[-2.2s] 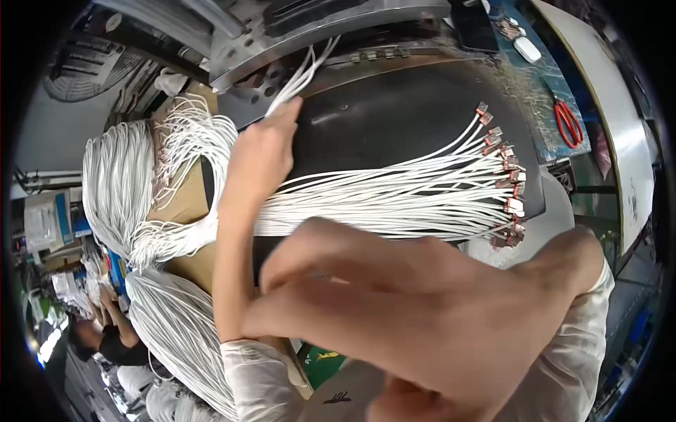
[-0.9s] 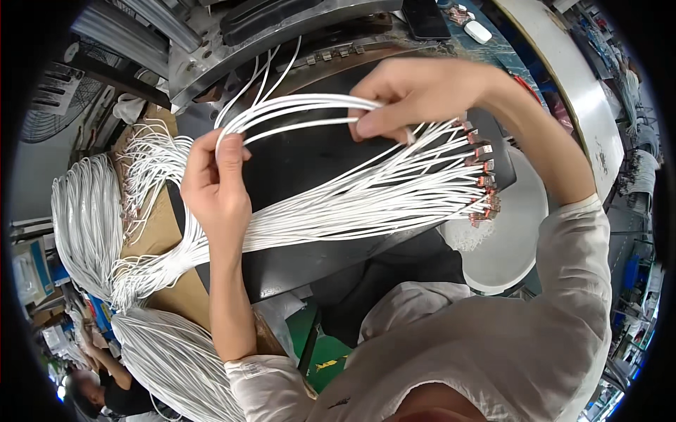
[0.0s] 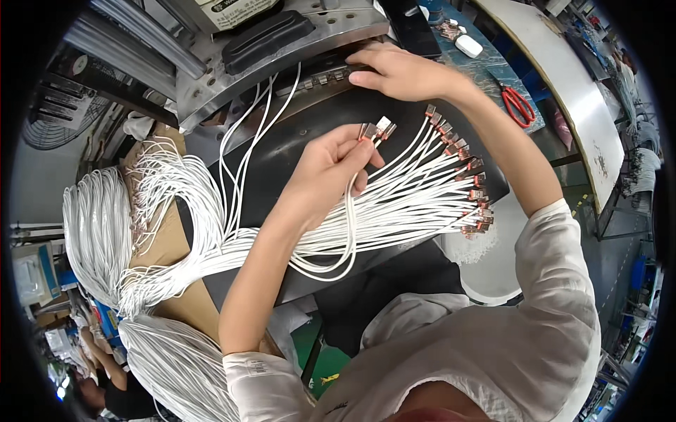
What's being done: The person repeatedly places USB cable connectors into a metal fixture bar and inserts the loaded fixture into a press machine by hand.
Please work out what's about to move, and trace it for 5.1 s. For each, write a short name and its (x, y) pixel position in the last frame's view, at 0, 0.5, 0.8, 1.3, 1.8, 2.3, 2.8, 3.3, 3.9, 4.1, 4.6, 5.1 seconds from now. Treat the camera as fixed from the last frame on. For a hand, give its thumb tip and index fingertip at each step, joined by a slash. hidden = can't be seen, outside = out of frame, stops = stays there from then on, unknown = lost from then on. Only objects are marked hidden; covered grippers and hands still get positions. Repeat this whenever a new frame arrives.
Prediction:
metal fixture bar: (322, 79) (323, 93) (317, 100) (323, 98) (325, 117) (342, 96) (344, 111) (352, 108) (352, 108) (352, 108) (349, 111) hidden
metal fixture bar: hidden hidden hidden hidden hidden hidden hidden hidden (294, 65) (320, 83) (326, 81) (326, 81)
bunch of four white USB cables: (245, 132) (245, 132) (245, 132) (245, 132) (245, 132) (245, 132) (245, 132) (254, 108) (264, 147) (126, 198) hidden hidden
bunch of four white USB cables: (352, 206) (359, 206) (358, 205) (361, 205) (370, 204) (377, 199) (387, 177) (383, 171) (383, 171) (383, 171) (368, 146) (278, 140)
left hand: (371, 144)/(381, 143) (362, 153)/(359, 143) (356, 143)/(352, 140) (356, 146)/(357, 148) (360, 150)/(350, 153) (366, 170)/(364, 167) (336, 146)/(328, 150) (302, 79)/(289, 67) (297, 155)/(288, 158) (135, 198)/(145, 193) (411, 178)/(391, 147) (345, 71)/(332, 83)
right hand: (347, 85)/(348, 68) (358, 105)/(365, 111) (348, 101)/(346, 115) (356, 106)/(350, 113) (358, 120)/(354, 121) (370, 114)/(362, 99) (368, 113)/(352, 96) (299, 23)/(297, 15) (338, 44)/(343, 35) (369, 67)/(369, 57) (401, 95)/(395, 84) (327, 22)/(319, 12)

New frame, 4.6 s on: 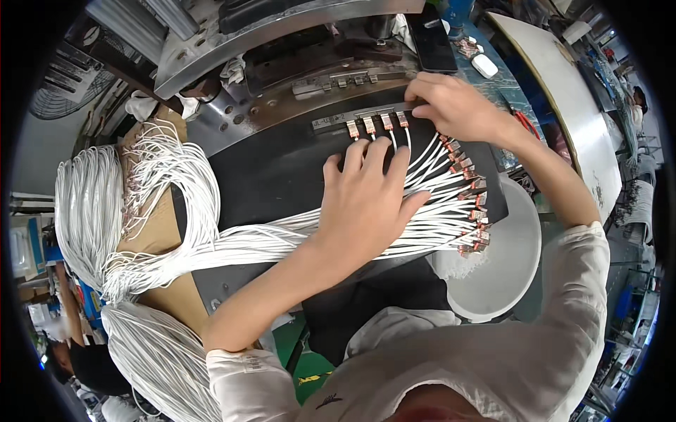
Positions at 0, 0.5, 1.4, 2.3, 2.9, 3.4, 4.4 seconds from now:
bunch of four white USB cables: (380, 153) (289, 134) (246, 123) stops
left hand: (420, 191)/(405, 158) (367, 74)/(352, 84) (384, 295)/(366, 254) (293, 304)/(291, 295) (343, 180)/(338, 153) (303, 227)/(293, 213) (278, 170)/(274, 172)
right hand: (418, 106)/(414, 93) (352, 20)/(346, 9) (465, 312)/(415, 275) (464, 245)/(432, 237) (398, 306)/(353, 265) (440, 160)/(441, 142) (388, 174)/(381, 154)

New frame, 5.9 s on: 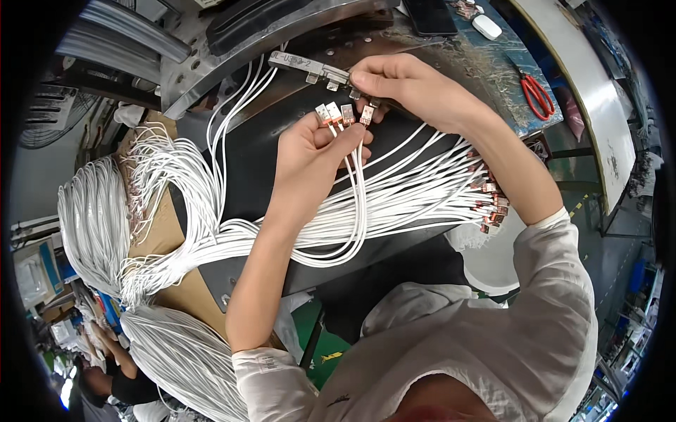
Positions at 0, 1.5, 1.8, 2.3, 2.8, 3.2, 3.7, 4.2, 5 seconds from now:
metal fixture bar: hidden hidden hidden hidden hidden (311, 57) (335, 54) stops
metal fixture bar: (317, 71) (343, 87) (342, 98) (350, 84) (350, 84) (350, 84) (340, 90) hidden hidden
bunch of four white USB cables: (227, 114) (227, 114) (227, 114) (228, 103) (245, 103) hidden hidden hidden hidden
bunch of four white USB cables: (357, 190) (381, 179) (381, 179) (385, 153) (385, 153) (385, 153) (363, 127) (293, 126) (286, 120)
left hand: (362, 129)/(361, 121) (351, 124)/(364, 125) (346, 116)/(357, 120) (290, 54)/(286, 37) (297, 88)/(287, 96) (260, 144)/(244, 118) (427, 150)/(384, 123) (306, 42)/(294, 53) (325, 363)/(362, 315)
right hand: (353, 76)/(350, 94) (370, 104)/(362, 85) (373, 114)/(359, 93) (319, 1)/outside (329, 3)/outside (349, 45)/(351, 31) (392, 80)/(381, 71) outside (486, 321)/(448, 316)

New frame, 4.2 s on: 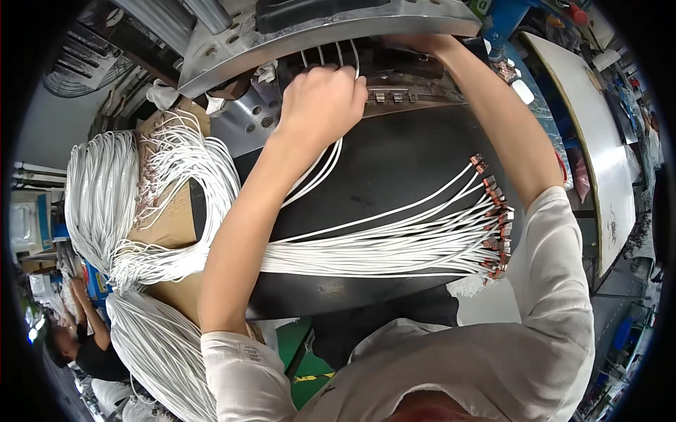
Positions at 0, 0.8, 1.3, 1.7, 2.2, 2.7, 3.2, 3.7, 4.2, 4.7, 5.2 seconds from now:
metal fixture bar: (393, 96) (393, 96) (393, 96) (393, 96) (393, 96) (393, 96) (393, 96) (393, 96) (393, 96) (393, 96) (394, 110)
bunch of four white USB cables: hidden hidden hidden hidden hidden (358, 198) (395, 184) (363, 192) (374, 143) (398, 243) (392, 241)
left hand: (360, 75)/(345, 82) (326, 387)/(366, 346) (301, 307)/(303, 296) (296, 306)/(297, 297) (344, 252)/(346, 218) (324, 221)/(322, 199) (304, 208)/(301, 186) (321, 200)/(318, 188) (311, 188)/(320, 193) (444, 164)/(445, 170) (409, 181)/(411, 170)
right hand: (379, 23)/(375, 6) (477, 364)/(442, 356) (470, 271)/(450, 258) (468, 262)/(431, 249) (423, 243)/(411, 222) (425, 234)/(412, 199) (483, 191)/(457, 162) (410, 227)/(385, 210) (455, 190)/(449, 188) (409, 110)/(397, 110) (415, 126)/(423, 121)

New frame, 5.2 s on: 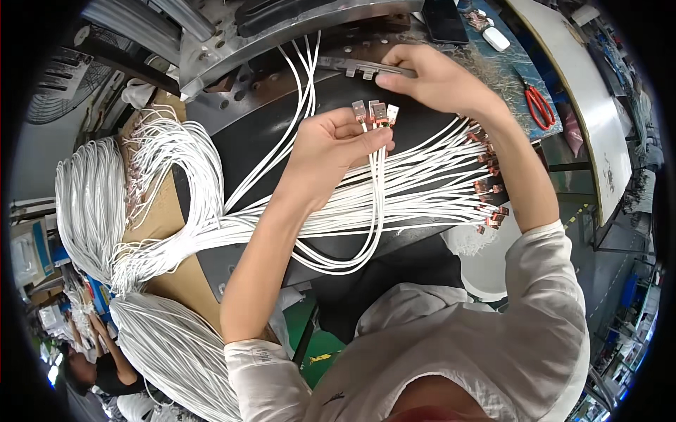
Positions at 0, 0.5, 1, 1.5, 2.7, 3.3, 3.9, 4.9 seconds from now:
metal fixture bar: (364, 68) (351, 61) (347, 73) (356, 87) (363, 77) (377, 90) (382, 84) (382, 84)
bunch of four white USB cables: (296, 121) (296, 121) (296, 121) (296, 121) (296, 121) (296, 121) (302, 65) (198, 125)
bunch of four white USB cables: (378, 195) (376, 188) (379, 184) (390, 184) (400, 188) (418, 157) (409, 147) (409, 147)
left hand: (386, 131)/(388, 121) (391, 124)/(387, 118) (377, 117)/(378, 118) (372, 113)/(375, 115) (376, 120)/(381, 131) (362, 128)/(353, 134) (338, 71)/(319, 69) (204, 155)/(197, 185)
right hand: (388, 80)/(396, 76) (383, 73)/(377, 88) (384, 81)/(376, 90) (387, 107)/(378, 95) (391, 105)/(380, 87) (399, 89)/(382, 75) outside (446, 82)/(434, 58)

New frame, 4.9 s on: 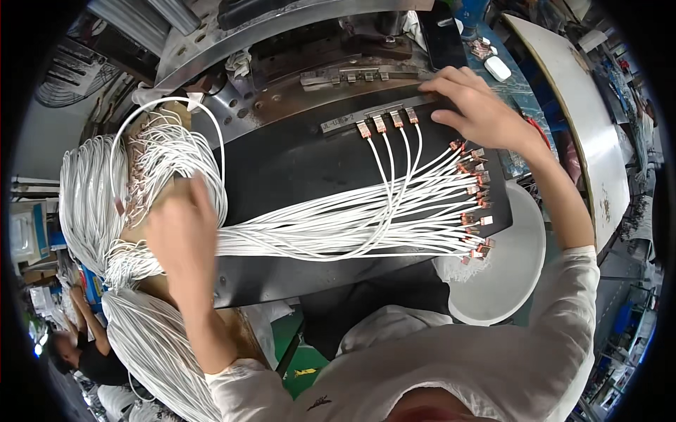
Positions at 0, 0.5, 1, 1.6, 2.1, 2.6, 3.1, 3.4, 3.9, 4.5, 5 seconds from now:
metal fixture bar: (375, 114) (356, 117) hidden hidden hidden hidden hidden hidden hidden hidden hidden
bunch of four white USB cables: (399, 177) (376, 159) (305, 145) (307, 145) (313, 143) (313, 143) (313, 143) (313, 143) (313, 143) (236, 114) (240, 117)
curved bundle of white cables: (185, 153) (185, 153) (185, 153) (185, 153) (185, 153) (185, 153) (185, 153) (179, 142) (194, 153) (158, 172) (158, 172)
left hand: (198, 173)/(191, 200) (429, 186)/(398, 163) (324, 76)/(308, 86) (326, 74)/(304, 67) (290, 306)/(309, 299) (293, 292)/(300, 286) (159, 204)/(149, 202) (112, 206)/(112, 203) (168, 141)/(162, 137) (262, 159)/(252, 148) (276, 189)/(269, 180)
right hand: (439, 112)/(429, 87) (410, 113)/(394, 100) (334, 10)/(330, 8) (324, 33)/(321, 18) (436, 269)/(426, 265) (457, 245)/(434, 228) (395, 304)/(374, 281) (403, 295)/(383, 275) (397, 342)/(363, 326) (462, 227)/(453, 158) (377, 178)/(375, 153)

